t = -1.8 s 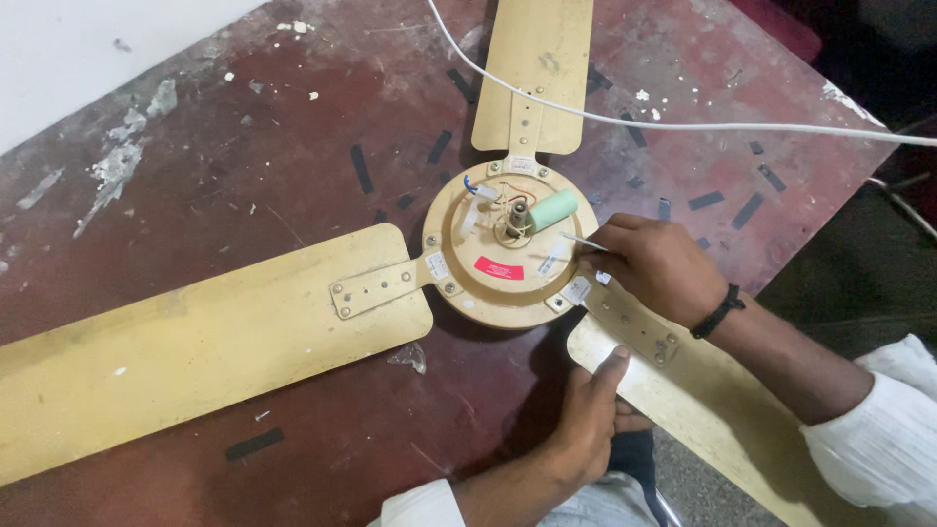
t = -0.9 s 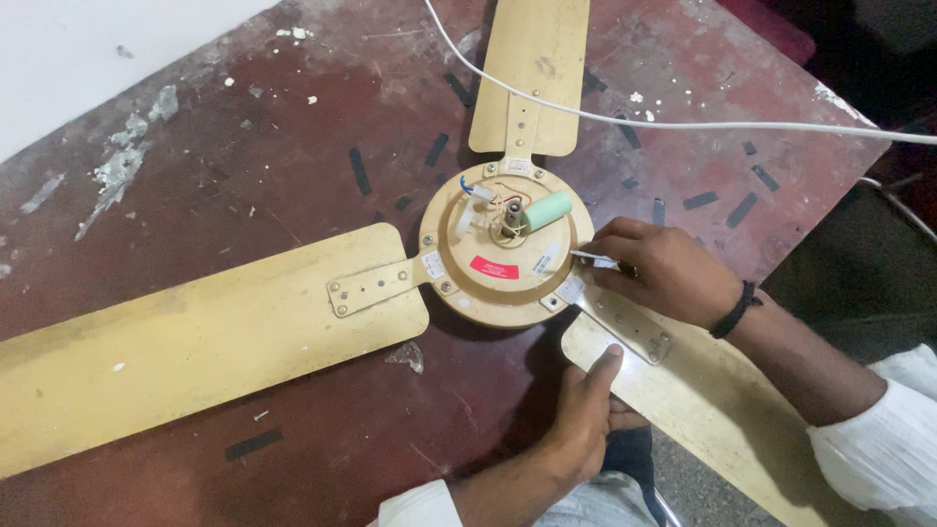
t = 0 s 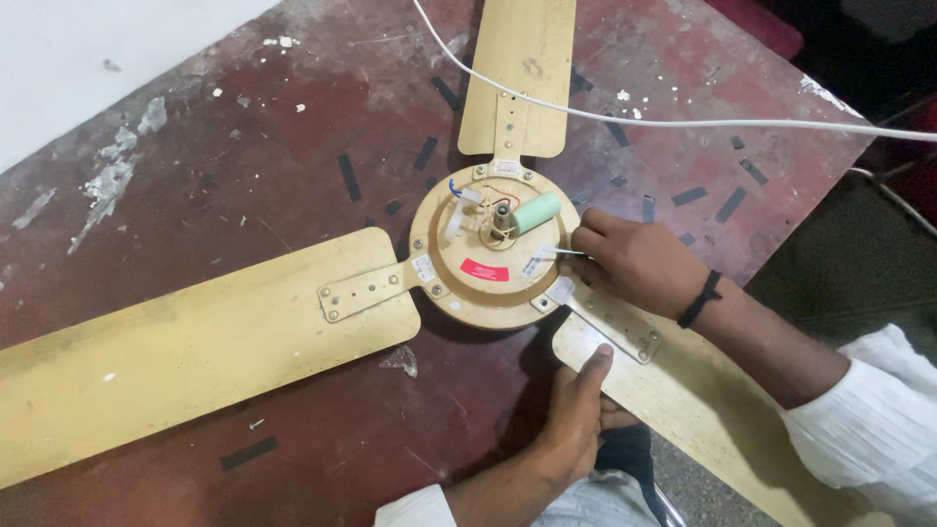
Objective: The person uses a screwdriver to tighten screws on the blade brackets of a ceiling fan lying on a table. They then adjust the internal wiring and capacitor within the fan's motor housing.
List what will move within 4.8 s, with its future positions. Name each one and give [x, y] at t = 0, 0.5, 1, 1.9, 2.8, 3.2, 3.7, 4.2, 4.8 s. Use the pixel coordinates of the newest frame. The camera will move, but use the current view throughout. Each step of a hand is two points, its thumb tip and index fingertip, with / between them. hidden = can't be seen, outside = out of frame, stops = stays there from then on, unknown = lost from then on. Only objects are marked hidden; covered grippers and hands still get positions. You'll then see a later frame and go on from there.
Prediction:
black-handled screwdriver: [581, 253] [587, 255] [588, 244] [590, 249] [592, 249] [600, 247] [651, 276] [661, 247] [640, 250]
left hand: [604, 349]/[622, 358] [604, 350]/[622, 357] [603, 350]/[619, 354] [607, 348]/[622, 353] [610, 338]/[630, 344] [610, 340]/[620, 341] [615, 345]/[622, 335] [554, 323]/[548, 300] [574, 310]/[573, 259]
right hand: [570, 268]/[578, 248] [572, 270]/[584, 250] [570, 270]/[584, 244] [579, 272]/[587, 244] [575, 264]/[584, 238] [580, 262]/[592, 232] [626, 291]/[643, 281] [619, 292]/[668, 236] [642, 272]/[632, 228]

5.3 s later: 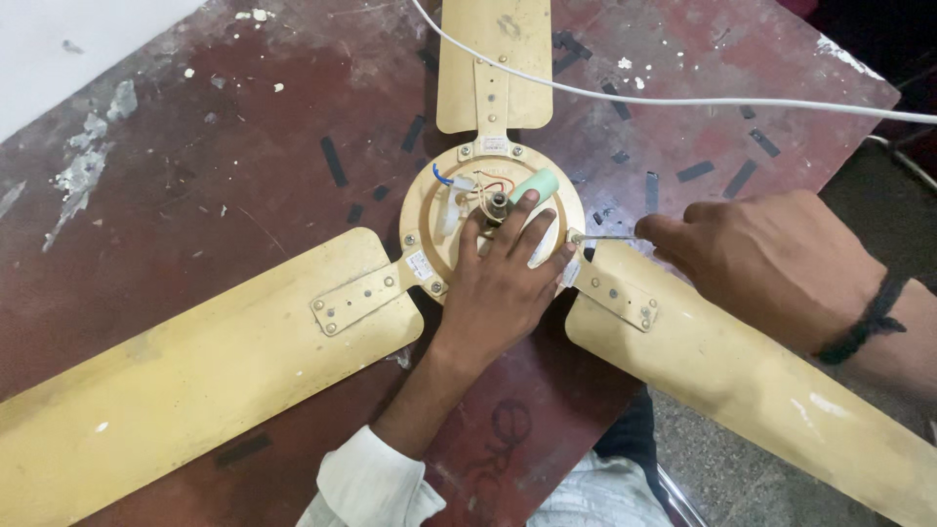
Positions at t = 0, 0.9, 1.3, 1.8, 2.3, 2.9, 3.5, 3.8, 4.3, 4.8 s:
black-handled screwdriver: [632, 237] [597, 225] [614, 226] [612, 214] [600, 220] [615, 213] [595, 222] [606, 224] [605, 227] [590, 226]
right hand: [671, 278]/[661, 234] [653, 253]/[600, 212] [634, 237]/[617, 188] [667, 247]/[619, 191] [653, 250]/[629, 206] [646, 232]/[624, 185] [601, 223]/[652, 198] [633, 247]/[623, 199] [640, 246]/[644, 224] [635, 261]/[620, 225]

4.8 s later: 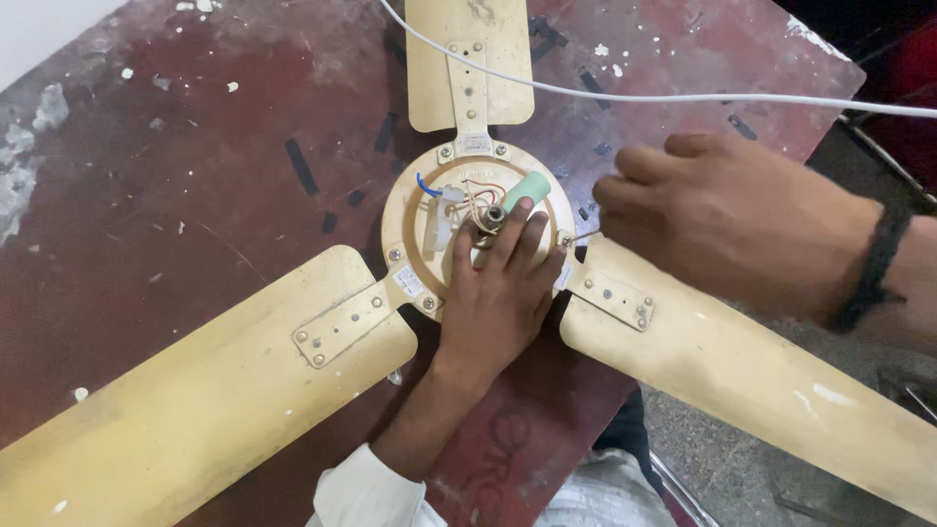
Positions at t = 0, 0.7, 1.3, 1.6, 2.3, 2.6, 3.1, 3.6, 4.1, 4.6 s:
black-handled screwdriver: [599, 230] [611, 230] [614, 223] [629, 231] [604, 230] [595, 233] [582, 233] [593, 232] [589, 229] [610, 225]
right hand: [651, 266]/[633, 227] [638, 247]/[654, 211] [648, 252]/[669, 228] [659, 255]/[662, 226] [649, 242]/[664, 229] [628, 244]/[628, 215] [629, 255]/[642, 235] [629, 246]/[615, 215] [641, 247]/[643, 230] [623, 236]/[658, 231]

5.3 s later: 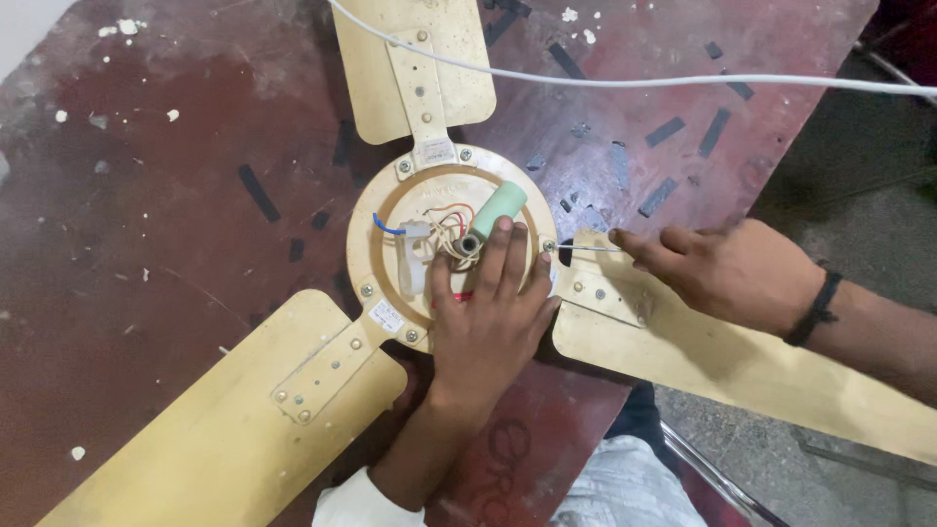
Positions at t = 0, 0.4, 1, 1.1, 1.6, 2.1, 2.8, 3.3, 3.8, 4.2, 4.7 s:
black-handled screwdriver: [612, 249] [613, 233] [610, 256] [611, 257] [608, 264] [610, 267] [616, 275] [623, 254] [618, 251] stops
right hand: [678, 285]/[620, 225] [655, 269]/[612, 207] [653, 286]/[607, 238] [644, 294]/[607, 238] [631, 299]/[609, 252] [631, 301]/[608, 254] [632, 306]/[616, 264] [643, 282]/[631, 247] [633, 276]/[625, 249] [635, 276]/[627, 250] [637, 284]/[615, 247]

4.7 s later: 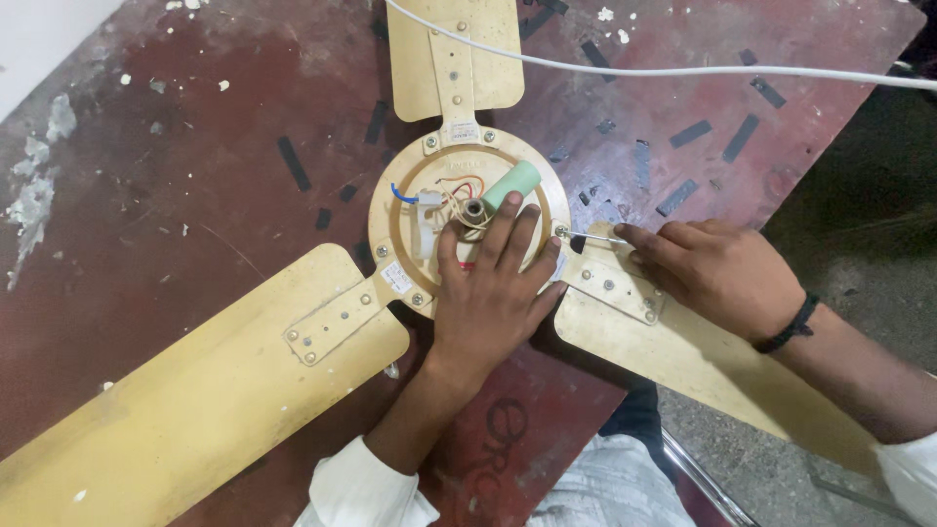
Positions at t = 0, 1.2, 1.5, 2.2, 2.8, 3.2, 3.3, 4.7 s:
cream three-blade ceiling fan: [468, 222] [466, 225] [464, 224] [465, 225] [464, 227] [466, 227] [467, 227] [434, 274]
black-handled screwdriver: [619, 242] [614, 248] [608, 256] [607, 249] [611, 250] [608, 259] [608, 259] [412, 440]
left hand: [561, 285]/[551, 243] [560, 285]/[549, 243] [558, 284]/[547, 242] [559, 283]/[546, 243] [559, 286]/[547, 244] [559, 290]/[547, 248] [558, 290]/[548, 248] outside/[168, 516]
right hand: [639, 269]/[620, 231] [635, 282]/[612, 234] [620, 296]/[613, 249] [616, 283]/[610, 234] [619, 283]/[610, 234] [614, 286]/[610, 244] [610, 285]/[609, 247] [421, 457]/[410, 426]

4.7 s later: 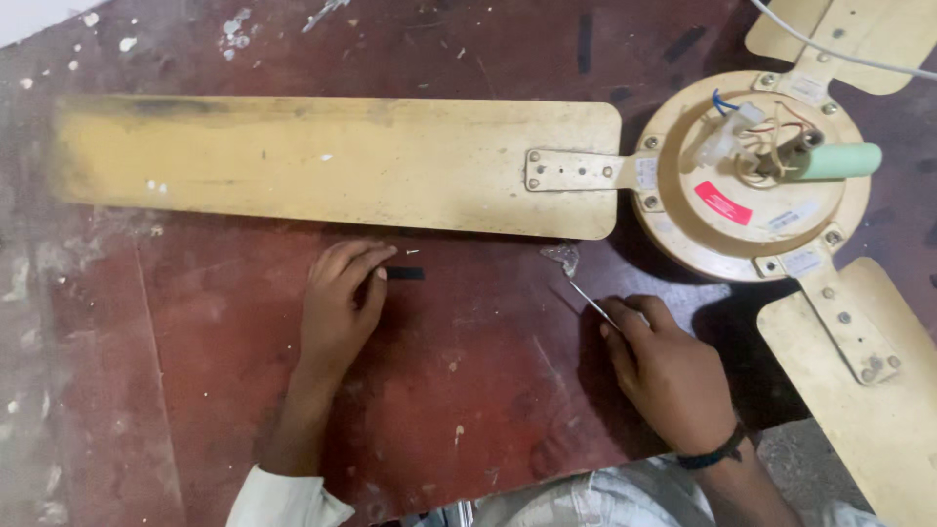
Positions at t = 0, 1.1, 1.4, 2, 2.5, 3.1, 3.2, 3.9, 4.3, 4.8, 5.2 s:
cream three-blade ceiling fan: [751, 176] [735, 188] [729, 185] [744, 174] [755, 159] [729, 178] [727, 181] [785, 175] [767, 168] [718, 174] [761, 174]
black-handled screwdriver: [606, 316] [626, 339] [641, 340] [743, 389] [821, 425] hidden hidden hidden outside hidden hidden
left hand: [381, 271]/[386, 250] [366, 193]/[383, 203] [364, 201]/[393, 205] [422, 270]/[451, 278] [492, 166]/[476, 113] [568, 113]/[537, 102] [572, 107]/[539, 97] [616, 81]/[581, 76] [602, 60]/[569, 54] [534, 206]/[526, 201] [508, 227]/[497, 206]
right hand: [607, 333]/[609, 304] [607, 355]/[608, 319] [632, 362]/[629, 337] [816, 368]/[839, 354] [844, 405]/[803, 420] outside outside [936, 503]/[904, 492] outside/[913, 488] outside/[896, 472] [936, 470]/[900, 452]

